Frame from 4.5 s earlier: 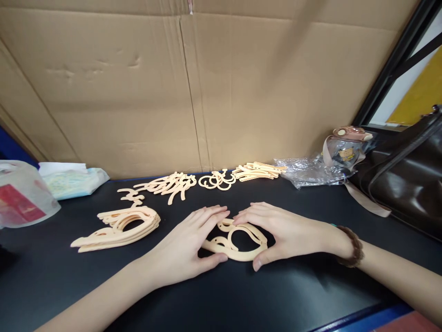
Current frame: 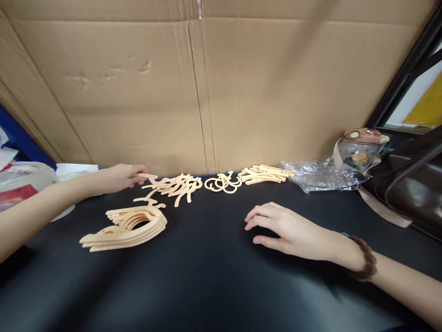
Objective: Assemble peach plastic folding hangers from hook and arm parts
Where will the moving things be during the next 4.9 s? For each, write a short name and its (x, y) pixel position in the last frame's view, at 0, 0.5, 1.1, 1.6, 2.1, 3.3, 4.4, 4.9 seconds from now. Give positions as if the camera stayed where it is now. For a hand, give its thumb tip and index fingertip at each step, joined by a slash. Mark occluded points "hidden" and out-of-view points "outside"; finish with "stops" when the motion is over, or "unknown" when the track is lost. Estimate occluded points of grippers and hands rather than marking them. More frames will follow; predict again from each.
peach notched hanger arm: (144, 199) (158, 186) (228, 240) stops
peach notched hanger arm: (147, 177) (162, 176) (230, 218) (235, 252) (232, 250) stops
peach hanger hook: hidden hidden hidden hidden (235, 184) (240, 228) stops
left hand: (145, 178)/(144, 183) (155, 185)/(151, 186) (219, 213)/(218, 226) (223, 222)/(219, 220) (228, 181)/(229, 183) (227, 235)/(235, 235) stops
right hand: (255, 242)/(247, 233) (256, 243)/(248, 233) (260, 225)/(255, 219) (262, 227)/(257, 220) (262, 227)/(257, 221) (273, 187)/(272, 172) (287, 176)/(282, 175) (284, 177)/(279, 176)

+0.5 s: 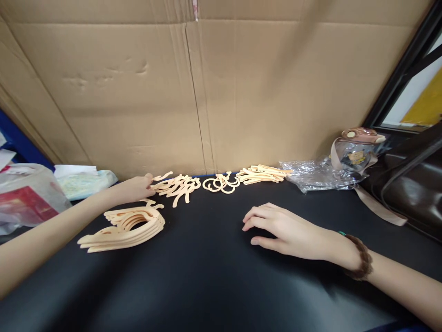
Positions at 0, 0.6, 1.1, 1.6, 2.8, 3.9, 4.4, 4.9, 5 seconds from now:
peach notched hanger arm: (155, 187) (224, 239) stops
peach notched hanger arm: (160, 177) (227, 218) (231, 251) (228, 249) stops
peach hanger hook: hidden hidden hidden (233, 185) (237, 228) stops
left hand: (153, 186)/(149, 187) (216, 213)/(215, 226) (220, 222)/(216, 220) (226, 182)/(227, 184) (224, 235)/(232, 235) stops
right hand: (253, 242)/(245, 233) (257, 225)/(252, 219) (258, 227)/(254, 220) (259, 227)/(254, 221) (271, 187)/(269, 172) (284, 176)/(280, 175) (282, 177)/(276, 176) (283, 173)/(278, 170) (283, 173)/(279, 169)

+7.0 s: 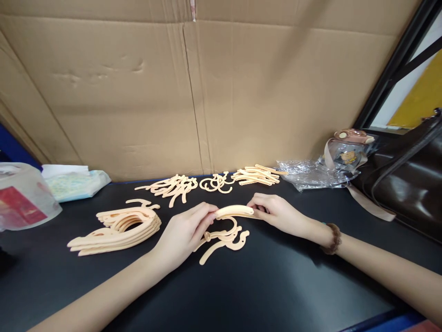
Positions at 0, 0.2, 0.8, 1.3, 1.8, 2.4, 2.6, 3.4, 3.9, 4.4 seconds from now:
peach hanger hook: (231, 229) (231, 229) (231, 229) (231, 229) (231, 229) (232, 210) (233, 210) (262, 194) stops
peach curved hanger link: (234, 210) (231, 210) (230, 200) (230, 202) (233, 205) (238, 208) (238, 208) (238, 208) (226, 206) (227, 206)
left hand: (213, 215)/(218, 215) (210, 211)/(214, 216) (210, 211)/(214, 205) (209, 210)/(213, 201) (219, 233)/(219, 238) (211, 217)/(214, 216) (214, 220)/(218, 220) (206, 215)/(215, 209) (204, 206)/(205, 211) (203, 204)/(205, 208)
right hand: (250, 210)/(248, 213) (245, 221)/(242, 200) (250, 201)/(250, 204) (250, 205)/(253, 209) (252, 207)/(257, 212) (262, 198)/(256, 213) (254, 215)/(248, 226) (254, 194)/(254, 201) stops

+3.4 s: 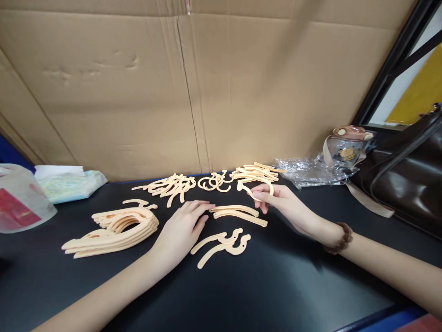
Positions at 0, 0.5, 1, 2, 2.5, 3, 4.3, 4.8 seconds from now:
peach hanger hook: (260, 193) (261, 191) (259, 193) (255, 203) (263, 207) (254, 209) (248, 224) (246, 227)
peach curved hanger link: (233, 207) (224, 206) (225, 206) (222, 226) (208, 238) (174, 232) (177, 237) (176, 236)
left hand: (205, 215)/(213, 208) (202, 205)/(203, 210) (201, 203)/(203, 208) (219, 232)/(229, 226) (226, 243)/(205, 245) (226, 242)/(223, 255) (236, 254)/(229, 259) (233, 260)/(236, 263)
right hand: (253, 193)/(253, 200) (253, 193)/(256, 200) (253, 193)/(253, 198) (251, 195)/(248, 205) (251, 192)/(247, 203) (247, 205)/(245, 211) (242, 250)/(241, 241) (240, 254)/(238, 245)

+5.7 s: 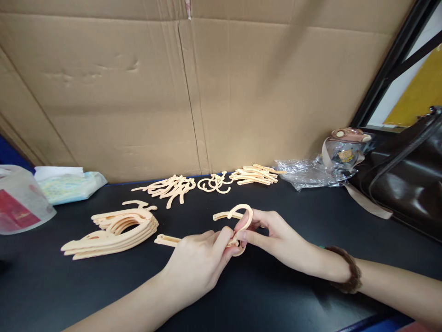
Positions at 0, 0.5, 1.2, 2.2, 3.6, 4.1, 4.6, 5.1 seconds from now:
peach hanger hook: (247, 221) (248, 225) (247, 230) (210, 188) (227, 204) (233, 205) (234, 207) (231, 215)
peach curved hanger link: (172, 242) (172, 242) (171, 240) (159, 245) (173, 236) (175, 233) (175, 233) (169, 232)
peach curved hanger link: (229, 215) (229, 215) (229, 215) (237, 207) (239, 213) (239, 217) (238, 220) (240, 223)
left hand: (231, 244)/(229, 250) (232, 240)/(228, 249) (225, 242)/(223, 255) (205, 209)/(212, 204) (219, 225)/(234, 218) (222, 228)/(230, 237) (222, 227)/(221, 243) (223, 228)/(231, 230)
right hand: (236, 237)/(235, 239) (238, 235)/(234, 239) (241, 239)/(237, 246) (253, 205)/(253, 216) (247, 212)/(245, 210) (248, 215)/(245, 212) (247, 218)/(248, 216) (246, 221)/(246, 220)

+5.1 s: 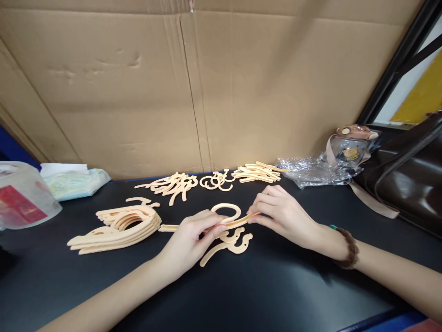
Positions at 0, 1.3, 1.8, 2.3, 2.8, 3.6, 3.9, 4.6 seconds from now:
peach hanger hook: (234, 212) (239, 210) (236, 216) (234, 204) (232, 200) (228, 172) (238, 162) (237, 165)
peach curved hanger link: (172, 229) (173, 229) (170, 228) (165, 231) (165, 232) (216, 206) (221, 195) (225, 199)
peach curved hanger link: (243, 220) (242, 221) (244, 220) (241, 221) (239, 220) (239, 204) (247, 192) (248, 191)
left hand: (226, 225)/(234, 227) (227, 229)/(221, 243) (229, 236)/(237, 229) (224, 229)/(235, 212) (219, 225)/(227, 217) (214, 218)/(221, 195) (206, 207)/(212, 200) (211, 211)/(218, 205)
right hand: (249, 219)/(249, 218) (251, 219)/(250, 218) (249, 218)/(250, 217) (248, 219)/(250, 218) (247, 218)/(250, 220) (250, 206)/(254, 214) (257, 193)/(260, 203) (254, 198)/(253, 194)

